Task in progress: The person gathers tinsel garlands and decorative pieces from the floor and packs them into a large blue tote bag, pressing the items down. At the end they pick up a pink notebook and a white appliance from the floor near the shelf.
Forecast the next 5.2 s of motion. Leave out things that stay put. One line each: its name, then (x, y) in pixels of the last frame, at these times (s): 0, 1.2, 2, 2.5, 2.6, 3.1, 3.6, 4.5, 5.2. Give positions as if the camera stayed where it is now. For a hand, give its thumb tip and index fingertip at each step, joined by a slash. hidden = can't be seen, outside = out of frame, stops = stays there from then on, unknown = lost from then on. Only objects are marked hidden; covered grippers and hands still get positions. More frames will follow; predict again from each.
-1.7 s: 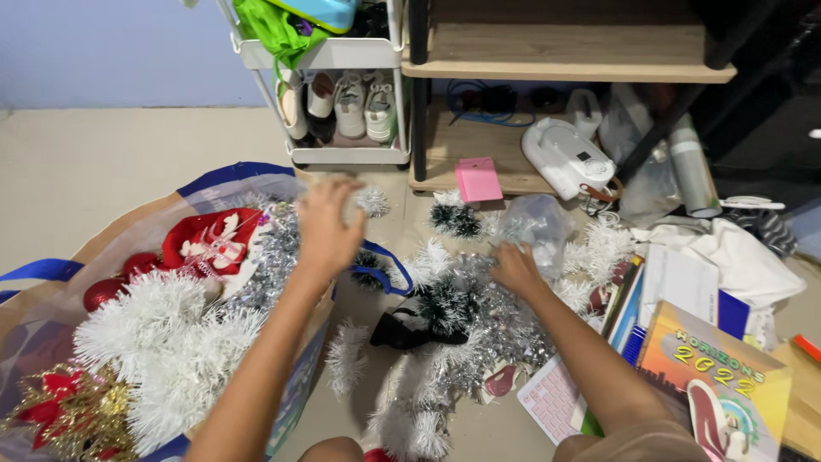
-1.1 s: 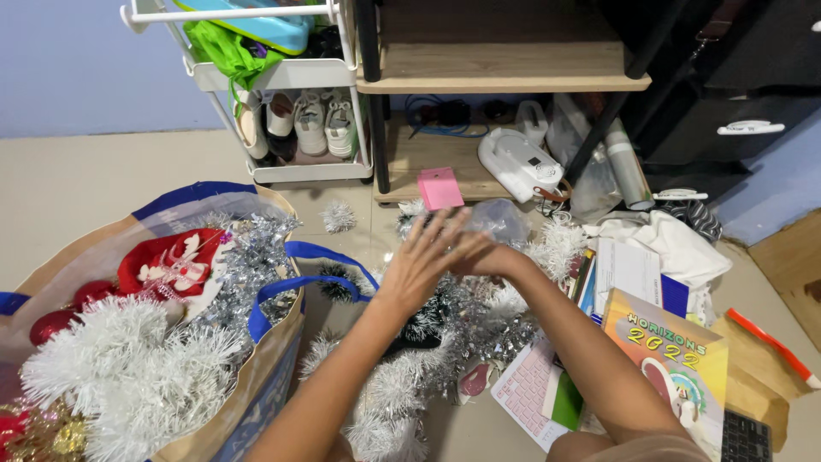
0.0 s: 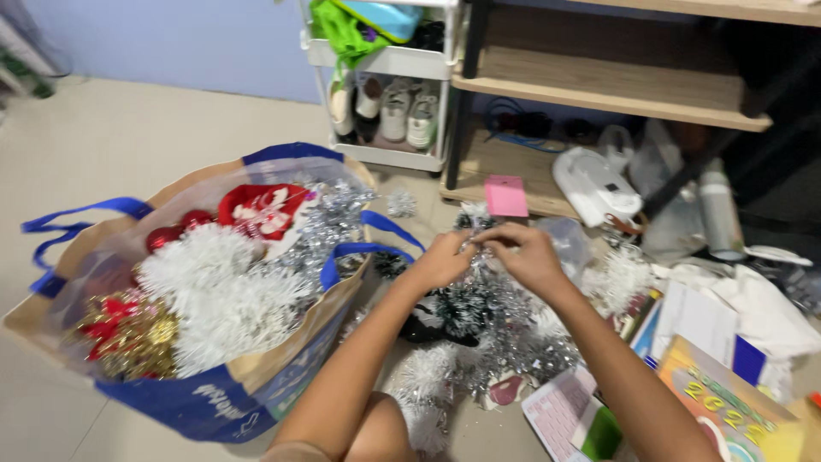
short silver tinsel piece: (475, 248) (101, 247) (98, 263) stops
long silver tinsel garland: (520, 336) (520, 336) (486, 327) (472, 280) (497, 258) (510, 184) (521, 165) (466, 183) (486, 181)
left hand: (475, 248)/(478, 239) (120, 237)/(93, 251) (325, 224)/(312, 226) (455, 273)/(459, 238) (475, 254)/(480, 227) (467, 195)/(473, 166) (396, 195)/(418, 184) (470, 128)/(484, 135) (467, 167)/(486, 178)
right hand: (486, 245)/(478, 237) (501, 296)/(498, 289) (462, 360)/(465, 353) (471, 276)/(461, 264) (487, 244)/(476, 229) (551, 169)/(556, 154) (623, 148)/(614, 164) (489, 162)/(449, 172) (509, 184)/(503, 186)

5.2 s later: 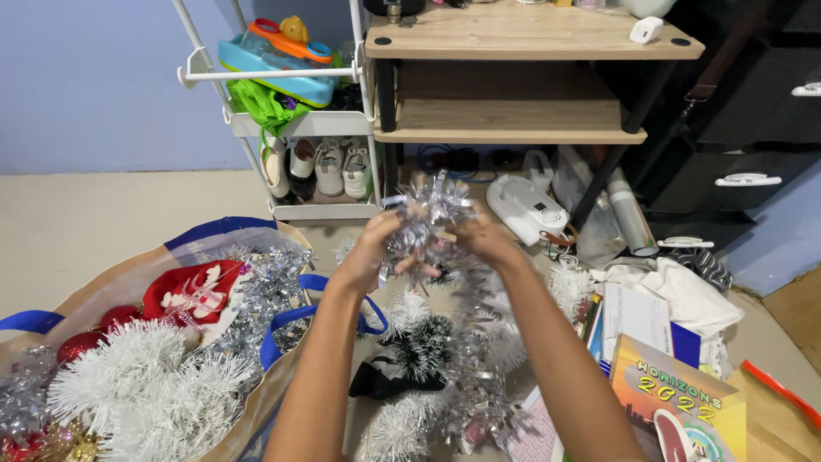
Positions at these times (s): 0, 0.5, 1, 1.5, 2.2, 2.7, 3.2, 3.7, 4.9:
long silver tinsel garland: (430, 225) (393, 236) (422, 235) (400, 242) (401, 218) (407, 243) (453, 268) (413, 241) (381, 228)
left hand: (407, 220)/(427, 227) (396, 234)/(395, 223) (400, 212)/(428, 214) (403, 243)/(408, 248) (373, 201)/(411, 196) (425, 265)/(416, 250) (448, 311)/(461, 286) (405, 243)/(412, 233) (379, 231)/(370, 201)
right hand: (450, 224)/(446, 227) (416, 261)/(404, 239) (428, 220)/(423, 225) (420, 273)/(412, 262) (426, 230)/(413, 231) (451, 257)/(431, 248) (459, 235)/(456, 231) (431, 241)/(423, 237) (402, 234)/(400, 215)

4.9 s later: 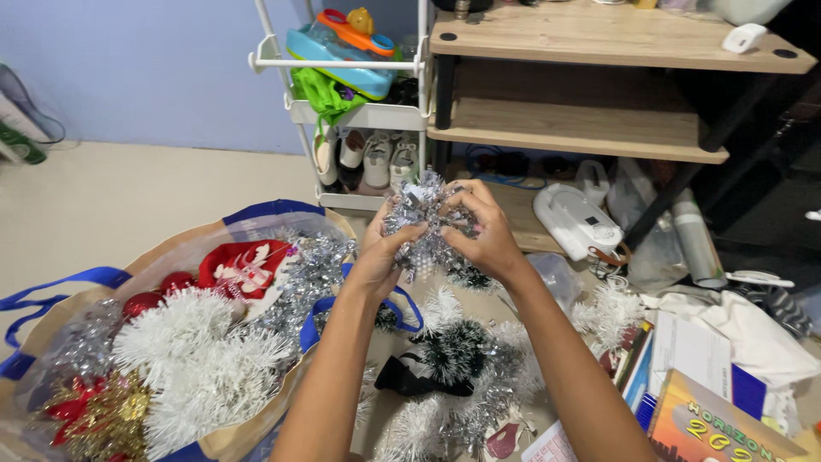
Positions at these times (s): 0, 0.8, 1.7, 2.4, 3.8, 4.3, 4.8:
long silver tinsel garland: (426, 225) (292, 288) (250, 215) (154, 275) (157, 283) stops
white tinsel garland: (440, 308) (440, 308) (440, 308) (440, 308) (428, 302) (422, 285) (422, 240)
left hand: (423, 227)/(416, 196) (267, 316)/(257, 278) (241, 224)/(238, 223) (183, 295)/(185, 266) (419, 297)/(425, 296) (406, 287)/(404, 281) (430, 256)/(427, 247)
right hand: (446, 233)/(446, 213) (323, 259)/(318, 248) (273, 221)/(270, 229) (190, 277)/(202, 268) (431, 321)/(440, 295) (422, 264)/(422, 273) (455, 238)/(442, 235)

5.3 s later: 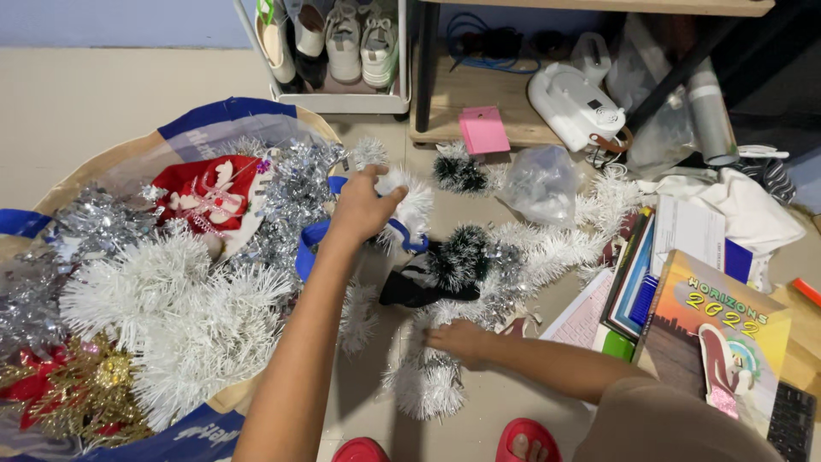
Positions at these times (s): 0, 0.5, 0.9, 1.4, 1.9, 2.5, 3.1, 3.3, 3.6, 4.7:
white tinsel garland: (405, 205) (406, 254) (437, 165) (455, 140) (448, 176) (421, 61) (310, 133) (322, 145) (435, 113) (475, 107)
pink glitter cutout decoration: (621, 239) (621, 239) hidden hidden hidden hidden hidden hidden (493, 229) (447, 187)
left hand: (406, 189)/(385, 170) (416, 195)/(406, 178) (432, 208)/(418, 117) (441, 144)/(408, 60) (439, 182)/(423, 163) (316, 115)/(338, 101) (60, 100)/(90, 60) (72, 108)/(93, 80) (311, 101)/(314, 93) (447, 107)/(421, 96)
right hand: (457, 354)/(419, 343) (412, 278)/(414, 253) (443, 173)/(436, 178) (477, 126)/(482, 127) (455, 191)/(448, 162) (543, 111)/(534, 95) (558, 235)/(571, 206) (555, 171)/(560, 160) (521, 98)/(512, 126) (471, 130)/(473, 72)

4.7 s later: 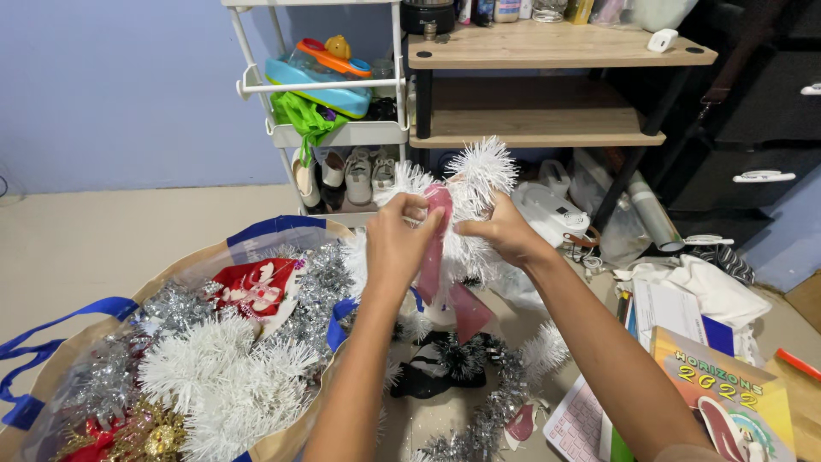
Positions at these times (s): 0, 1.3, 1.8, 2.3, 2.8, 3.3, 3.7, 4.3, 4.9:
white tinsel garland: (459, 212) (447, 219) (441, 231) (443, 244) (459, 250) (444, 249) (497, 239) (495, 304) (495, 304)
pink glitter cutout decoration: (445, 272) (435, 320) (438, 316) (458, 302) (450, 318) (445, 334) (399, 329) (475, 314) (584, 313)
left hand: (440, 211)/(422, 206) (412, 213)/(405, 209) (412, 216)/(407, 212) (400, 210)/(406, 209) (426, 238)/(423, 226) (403, 262)/(409, 259) (381, 253)/(388, 223) (423, 231)/(423, 211) (525, 322)/(514, 309)
right hand: (459, 228)/(457, 191) (435, 222)/(435, 203) (427, 217)/(426, 207) (445, 223)/(432, 223) (431, 247)/(430, 232) (448, 263)/(442, 254) (483, 245)/(490, 246) (433, 248)/(429, 244) (655, 259)/(641, 267)

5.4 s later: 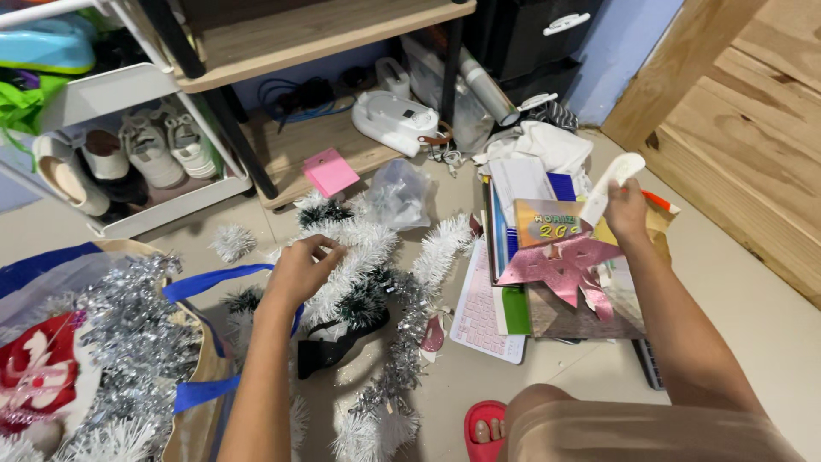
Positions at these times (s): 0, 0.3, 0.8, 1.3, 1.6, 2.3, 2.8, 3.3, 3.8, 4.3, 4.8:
white tinsel garland: (353, 263) (353, 263) (323, 246) (293, 248) (217, 198) (244, 86) (24, 259) (28, 304) (27, 244) outside (101, 319)
pink glitter cutout decoration: (564, 263) (585, 274) (577, 260) stops
left hand: (343, 252)/(334, 251) (330, 258)/(331, 257) (289, 305)/(288, 307) (283, 294)/(271, 277) (304, 247)/(284, 231) (326, 237)/(319, 227) (88, 203)/(107, 186) (210, 221)/(210, 203) (94, 176)/(140, 154) (190, 215)/(189, 199) (225, 229)/(236, 198)
right hand: (608, 174)/(611, 182) (582, 219)/(623, 199) (371, 268)/(349, 253) (349, 270)/(348, 261) (312, 178)/(315, 169) (345, 40)/(340, 37) (299, 244)/(295, 237) (266, 216)/(261, 206) (244, 207)/(230, 198) (238, 248)/(205, 213) (257, 181)/(241, 168)

